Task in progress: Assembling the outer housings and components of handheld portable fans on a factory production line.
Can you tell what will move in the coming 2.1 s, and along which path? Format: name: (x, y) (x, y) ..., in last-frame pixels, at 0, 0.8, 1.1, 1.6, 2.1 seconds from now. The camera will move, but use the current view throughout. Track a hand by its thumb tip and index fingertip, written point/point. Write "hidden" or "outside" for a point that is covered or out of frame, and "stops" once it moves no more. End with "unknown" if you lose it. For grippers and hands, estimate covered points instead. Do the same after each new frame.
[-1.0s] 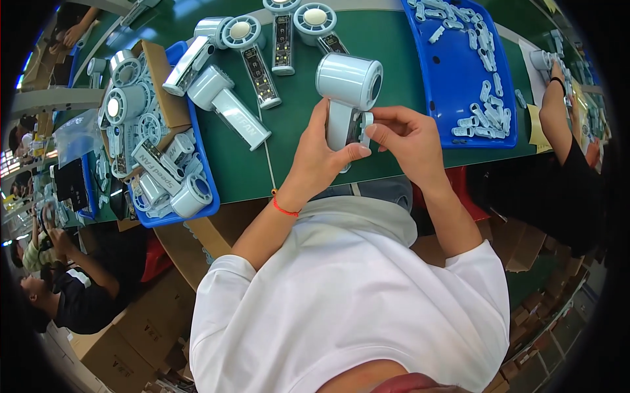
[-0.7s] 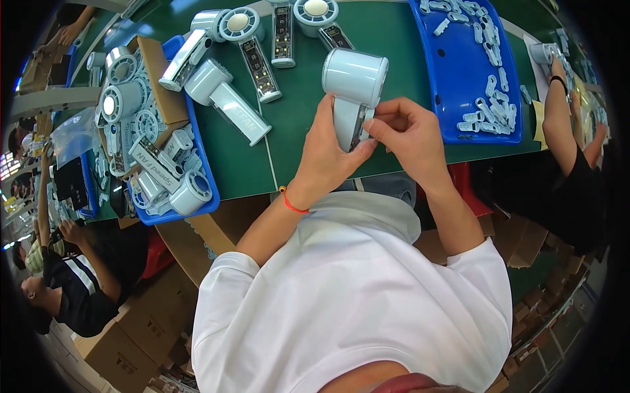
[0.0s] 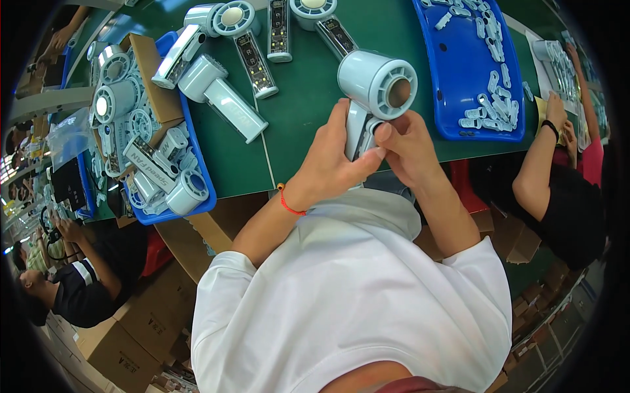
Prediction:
light blue handheld fan: (370, 106) (397, 127) (345, 139) (348, 128) (326, 81)
small light blue handle cover panel: (371, 136) hidden hidden (370, 131) (346, 119)
left hand: (378, 150)/(361, 106) (340, 170)/(343, 162) (360, 163)/(360, 134) (358, 147)/(360, 120) (367, 118)/(349, 80)
right hand: (379, 123)/(361, 104) (347, 125)/(354, 110) (363, 148)/(347, 105) (369, 148)/(370, 114) (389, 144)/(390, 93)

